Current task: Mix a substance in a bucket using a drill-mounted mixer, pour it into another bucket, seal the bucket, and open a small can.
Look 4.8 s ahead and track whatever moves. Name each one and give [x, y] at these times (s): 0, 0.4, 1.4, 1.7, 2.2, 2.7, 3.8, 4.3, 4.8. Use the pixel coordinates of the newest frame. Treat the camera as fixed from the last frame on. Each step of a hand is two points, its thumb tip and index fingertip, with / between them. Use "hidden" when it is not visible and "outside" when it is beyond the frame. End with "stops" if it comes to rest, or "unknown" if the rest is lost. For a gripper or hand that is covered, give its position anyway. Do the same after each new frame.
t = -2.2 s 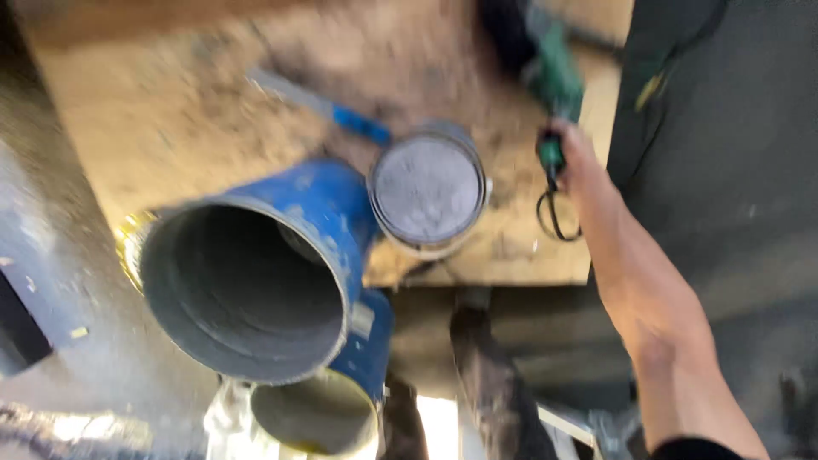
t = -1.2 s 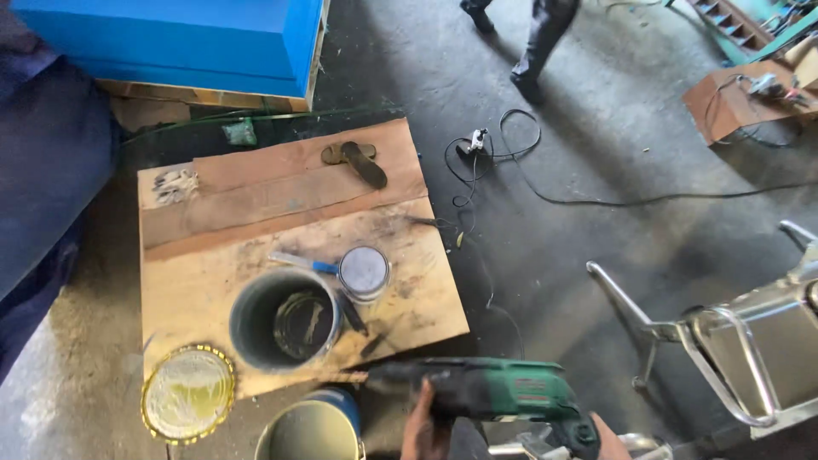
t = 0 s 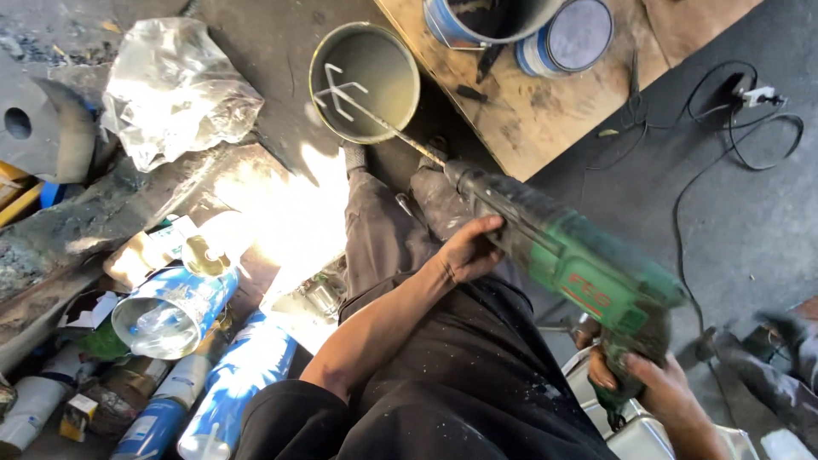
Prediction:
green and black drill with mixing paddle: [543, 240] [431, 193] [364, 145] [370, 144] [367, 138] [354, 124] [340, 81] [352, 96] [360, 97]
left hand: [492, 217]/[502, 218] [393, 162]/[440, 173] [342, 120]/[385, 136] [348, 125]/[389, 136] [344, 116]/[394, 131] [329, 100]/[373, 116] [311, 55]/[360, 71] [326, 63]/[377, 80] [338, 79]/[373, 88]
right hand: [628, 358]/[588, 333] [475, 298]/[485, 276] [360, 235]/[396, 223] [376, 238]/[407, 227] [371, 229]/[404, 218] [350, 212]/[383, 206] [339, 175]/[375, 165] [352, 195]/[389, 180] [351, 164]/[384, 160]

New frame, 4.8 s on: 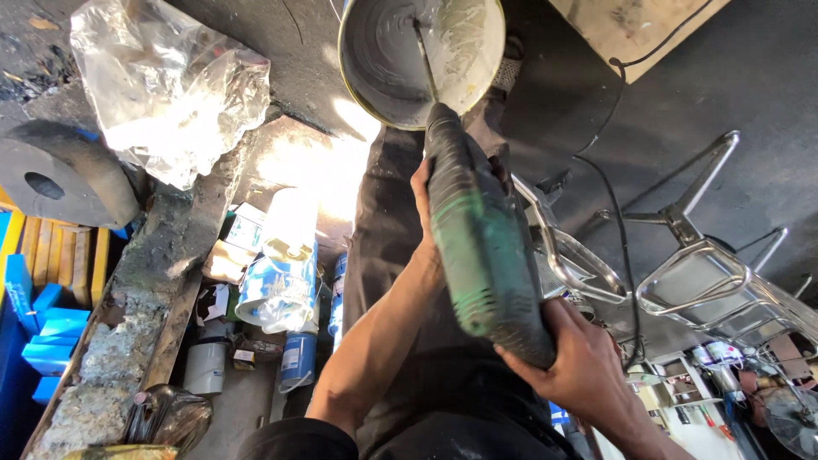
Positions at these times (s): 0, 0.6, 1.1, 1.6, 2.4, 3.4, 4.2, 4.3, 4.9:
green and black drill with mixing paddle: [468, 202] [439, 178] [443, 191] [478, 180] [475, 178] [510, 187] [534, 187] [534, 184] [541, 187]
left hand: [420, 159]/[475, 164] [397, 141]/[445, 142] [397, 159]/[452, 141] [430, 156]/[481, 137] [427, 153]/[468, 132] [464, 157]/[504, 152] [477, 156]/[525, 154] [478, 155]/[528, 154] [489, 151]/[539, 147]
right hand: [501, 353]/[530, 312] [472, 306]/[495, 269] [501, 317]/[523, 270] [539, 297]/[552, 248] [541, 288]/[555, 245] [574, 302]/[593, 256] [613, 318]/[646, 257] stops

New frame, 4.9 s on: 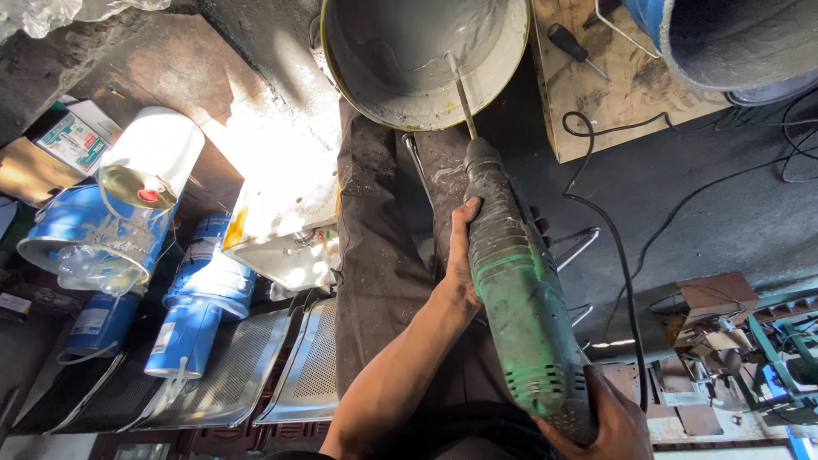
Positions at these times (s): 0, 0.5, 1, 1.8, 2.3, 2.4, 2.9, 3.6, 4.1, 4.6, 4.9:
green and black drill with mixing paddle: [506, 256] [500, 267] [502, 246] [517, 202] [496, 186] [492, 185] [495, 212] [457, 195] [445, 201] [444, 202] [466, 204]
left hand: [472, 198]/[522, 215] [463, 207]/[524, 219] [469, 185]/[519, 208] [485, 141]/[527, 162] [461, 118]/[503, 140] [455, 116]/[499, 137] [454, 149]/[500, 173] [418, 135]/[465, 155] [406, 142]/[456, 157] [405, 135]/[459, 154] [431, 146]/[479, 171]
right hand: [535, 411]/[571, 351] [547, 426]/[561, 363] [522, 405]/[540, 349] [538, 381]/[556, 333] [512, 374]/[533, 322] [509, 374]/[528, 321] [519, 393]/[543, 342] [478, 375]/[502, 314] [473, 378]/[493, 318] [458, 374]/[490, 314] [488, 380]/[508, 320]

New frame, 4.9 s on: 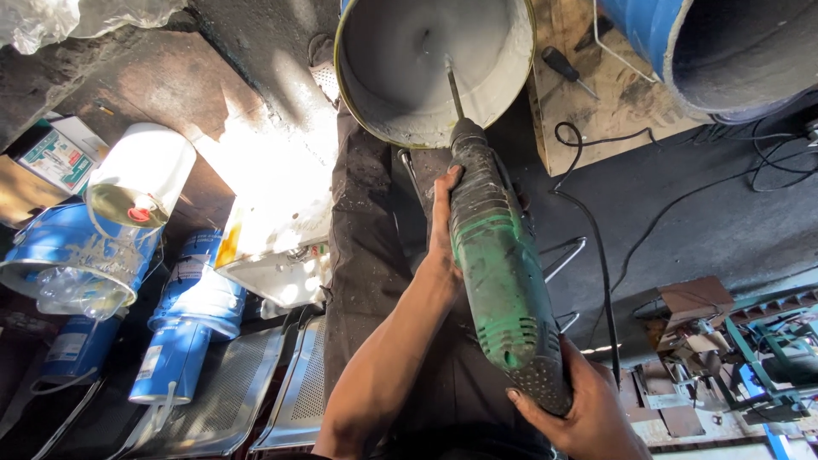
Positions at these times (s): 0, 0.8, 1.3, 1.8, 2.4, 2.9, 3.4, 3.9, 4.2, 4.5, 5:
green and black drill with mixing paddle: [487, 224] [464, 225] [483, 225] [481, 228] [500, 227] [512, 236] [464, 238] [462, 193] [499, 215] [453, 213] [495, 205]
left hand: [451, 168]/[499, 192] [426, 168]/[482, 175] [445, 171]/[498, 193] [446, 175]/[491, 180] [462, 175]/[507, 195] [477, 183]/[521, 202] [424, 183]/[467, 190] [422, 125]/[474, 152] [458, 151]/[499, 169] [413, 146]/[465, 161] [459, 138]/[500, 159]
right hand: [516, 398]/[530, 337] [490, 396]/[509, 330] [514, 395]/[527, 341] [509, 396]/[524, 325] [526, 397]/[530, 341] [539, 396]/[548, 354] [498, 400]/[501, 348] [465, 391]/[486, 339] [532, 392]/[549, 364] [478, 396]/[484, 335] [503, 395]/[520, 355]

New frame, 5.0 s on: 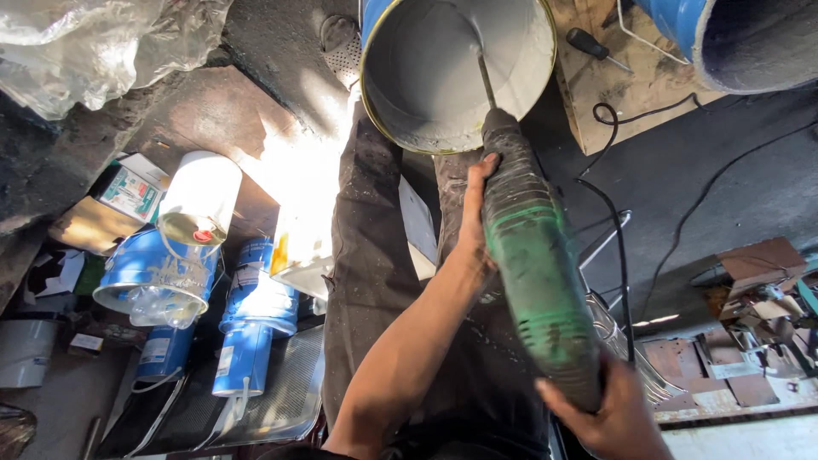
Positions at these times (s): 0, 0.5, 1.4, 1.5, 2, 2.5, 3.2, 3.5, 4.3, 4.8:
green and black drill with mixing paddle: [525, 215] [486, 221] [494, 211] [519, 207] [486, 229] [542, 222] [537, 221] [476, 236] [492, 238] [527, 213]
left hand: [486, 156]/[528, 171] [447, 163]/[495, 180] [458, 148]/[505, 163] [481, 142]/[525, 159] [449, 169]/[499, 184] [497, 160]/[535, 169] [494, 161]/[536, 176] [438, 174]/[488, 182] [452, 187]/[498, 195] [486, 160]/[535, 171]
right hand: [545, 390]/[560, 352] [519, 391]/[529, 346] [524, 389]/[531, 340] [537, 386]/[548, 351] [532, 397]/[538, 352] [567, 393]/[574, 375] [560, 395]/[574, 372] [524, 404]/[529, 348] [539, 395]/[548, 349] [558, 387]/[568, 339]

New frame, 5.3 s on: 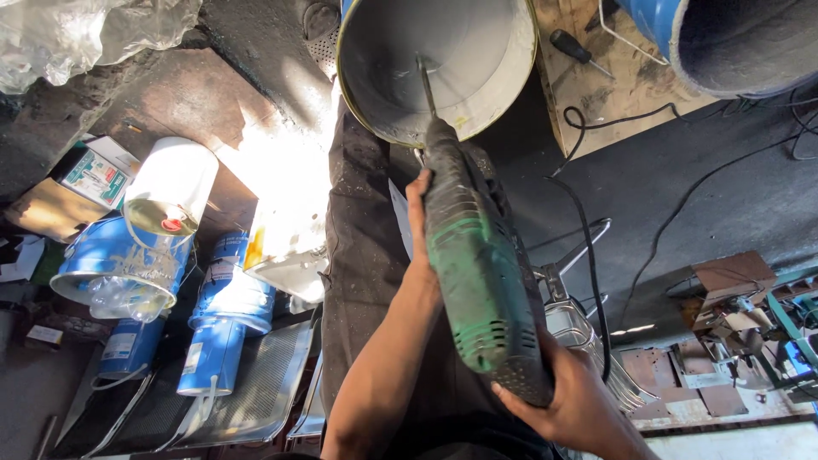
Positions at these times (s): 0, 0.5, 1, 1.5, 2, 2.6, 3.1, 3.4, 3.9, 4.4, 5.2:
green and black drill with mixing paddle: [465, 227] [505, 194] [459, 211] [484, 220] [514, 203] [502, 202] [453, 210] [518, 200] [460, 200] [468, 218] [451, 204]
left hand: [423, 170]/[468, 181] [452, 144]/[508, 154] [418, 150]/[466, 163] [441, 167]/[490, 179] [467, 149]/[513, 158] [454, 142]/[507, 159] [414, 150]/[464, 155] [464, 141]/[515, 151] [414, 139]/[466, 146] [421, 169]/[472, 175] [405, 149]/[457, 154]
right hand: [499, 392]/[506, 335] [532, 383]/[550, 347] [496, 383]/[506, 336] [527, 384]/[540, 344] [540, 385]/[556, 353] [523, 382]/[538, 341] [495, 387]/[500, 336] [542, 381]/[560, 350] [501, 384]/[515, 338] [516, 386]/[529, 345] [495, 383]/[500, 333]

